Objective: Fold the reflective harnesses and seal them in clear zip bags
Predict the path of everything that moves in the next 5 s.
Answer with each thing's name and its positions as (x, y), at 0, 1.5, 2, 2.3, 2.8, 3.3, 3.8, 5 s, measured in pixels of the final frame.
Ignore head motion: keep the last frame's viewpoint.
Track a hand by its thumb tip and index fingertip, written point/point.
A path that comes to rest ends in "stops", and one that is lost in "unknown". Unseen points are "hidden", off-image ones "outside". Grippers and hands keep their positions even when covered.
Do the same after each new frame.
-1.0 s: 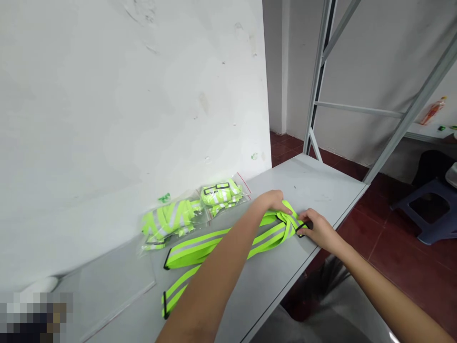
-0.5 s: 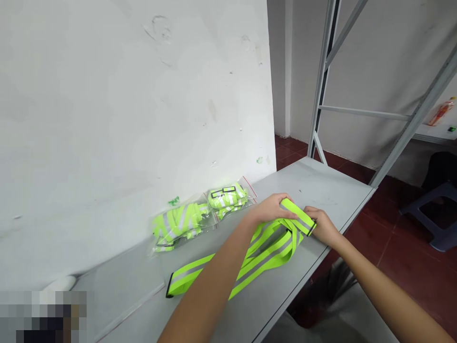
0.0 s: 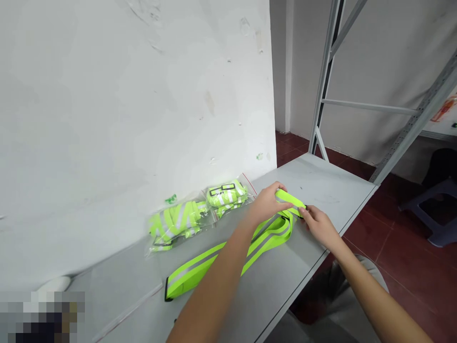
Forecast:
neon yellow reflective harness: (261, 238) (276, 221) (266, 235) (265, 233) (244, 241) (243, 243) (224, 280) (221, 278)
left hand: (293, 205)/(286, 194) (274, 236)/(268, 216) (264, 255)/(259, 233) (260, 252)/(257, 231) (296, 247)/(286, 222) (264, 277)/(280, 262) outside/(252, 313) (205, 251)/(200, 233)
right hand: (303, 207)/(303, 215) (308, 211)/(310, 208) (294, 218)/(286, 218) (284, 231)/(280, 211) (285, 229)/(278, 210) (295, 235)/(273, 241) (268, 298)/(253, 294) (216, 285)/(220, 258)

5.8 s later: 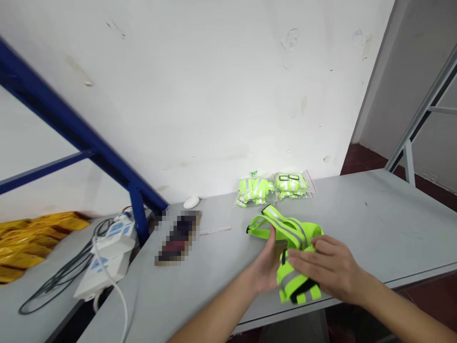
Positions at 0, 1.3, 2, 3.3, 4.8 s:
neon yellow reflective harness: (293, 248) (284, 234) (282, 232) (281, 261) (275, 242)
left hand: (278, 224)/(304, 252) (286, 240)/(282, 231) (268, 220)/(268, 215) (278, 248)/(282, 248) (272, 250)/(276, 243)
right hand: (306, 266)/(288, 261) (289, 256)/(289, 229) (296, 237)/(295, 251) (290, 290)/(286, 251) (299, 260)/(281, 243)

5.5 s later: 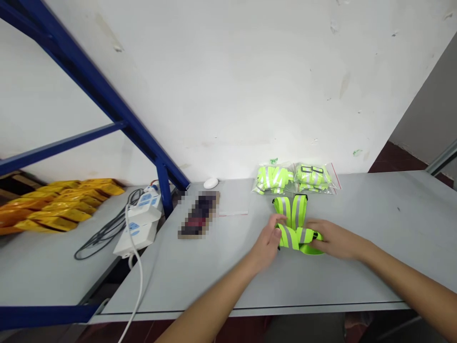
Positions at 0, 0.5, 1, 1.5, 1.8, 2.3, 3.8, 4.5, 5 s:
neon yellow reflective harness: (294, 231) (294, 223) (295, 232) (283, 209) (286, 196) (286, 207) (323, 221) (322, 226) (304, 219)
left hand: (284, 229)/(288, 225) (289, 219)/(282, 212) (288, 223)/(283, 218) (270, 203)/(266, 203) (273, 187)/(269, 188) (275, 191)/(276, 189) (299, 215)/(301, 205) (291, 212)/(299, 204) (283, 208)/(283, 197)
right hand: (310, 242)/(294, 236) (306, 230)/(303, 207) (309, 225)/(309, 225) (310, 221)/(309, 218) (290, 211)/(297, 217) (297, 209)/(303, 199) (329, 178)/(316, 186) (324, 187)/(332, 203) (311, 197)/(309, 206)

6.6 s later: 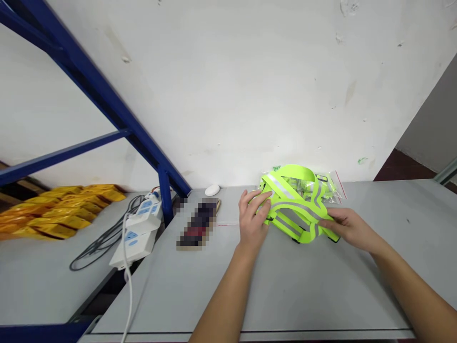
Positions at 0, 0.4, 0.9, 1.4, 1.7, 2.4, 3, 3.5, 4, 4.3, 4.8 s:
neon yellow reflective harness: (298, 205) (309, 214) (315, 227) (328, 226) (326, 244) (325, 234) (342, 228) (323, 240) (313, 231) (316, 228) (321, 245)
left hand: (267, 206)/(275, 202) (271, 209)/(284, 207) (291, 221)/(303, 223) (303, 228)/(303, 219) (303, 215)/(293, 207) (299, 215)/(299, 204) (321, 241)/(312, 241) (312, 228)/(307, 212) (300, 222)/(298, 205) (303, 224)/(304, 206) (315, 253)/(320, 240)
right hand: (320, 223)/(315, 227) (333, 226)/(338, 230) (320, 208)/(314, 204) (348, 186)/(328, 195) (321, 218)/(322, 200) (317, 224)/(312, 206) (325, 209)/(325, 201) (324, 225)/(301, 211) (341, 261)/(327, 207) (346, 254)/(329, 231) (343, 192)/(333, 199)

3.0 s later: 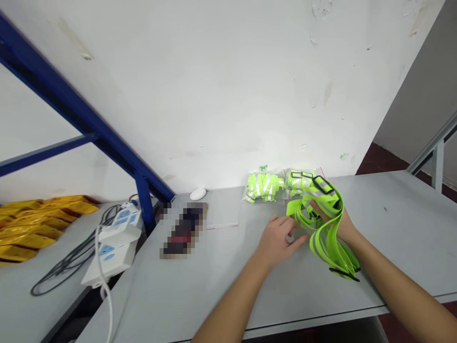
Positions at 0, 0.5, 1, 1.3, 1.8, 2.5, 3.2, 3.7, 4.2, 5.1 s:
neon yellow reflective harness: (326, 221) (309, 234) (300, 226) (303, 223) (307, 239) (312, 245) (334, 232) (346, 204) (310, 238) (306, 227)
left hand: (307, 235)/(299, 235) (298, 224)/(294, 209) (287, 218)/(286, 202) (290, 220)/(291, 203) (301, 247)/(307, 235) (312, 255)/(310, 227) (334, 226)/(326, 212) (318, 234)/(336, 223) (275, 233)/(276, 226) (357, 246)/(354, 226)
right hand: (310, 204)/(310, 196) (310, 220)/(288, 208) (327, 252)/(313, 203) (331, 245)/(315, 225) (326, 187)/(317, 194) (314, 268)/(316, 255) (331, 224)/(325, 214) (360, 169)/(354, 165) (355, 203)/(361, 202) (356, 204)/(359, 206)

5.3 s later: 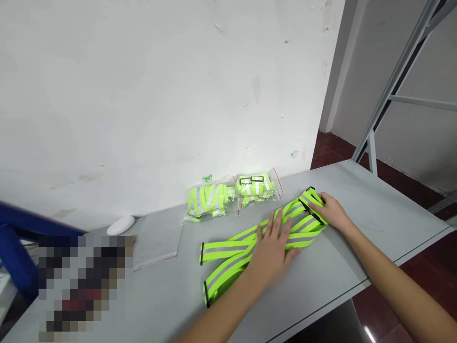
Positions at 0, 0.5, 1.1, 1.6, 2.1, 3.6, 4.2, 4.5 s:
neon yellow reflective harness: (258, 242) (253, 242) (246, 251) (263, 240) (263, 240) (264, 241) (255, 252) (252, 255)
left hand: (298, 247)/(291, 221) (268, 259)/(269, 234) (292, 230)/(283, 210) (299, 238)/(291, 217) (320, 225)/(304, 201) (302, 222)/(304, 212) (291, 250)/(286, 230) (282, 251)/(282, 231)
right hand: (310, 203)/(314, 203) (306, 216)/(296, 216) (295, 232)/(290, 214) (321, 208)/(322, 204) (317, 208)/(321, 204) (307, 216)/(311, 209) (303, 227)/(293, 223) (296, 227)/(288, 224)

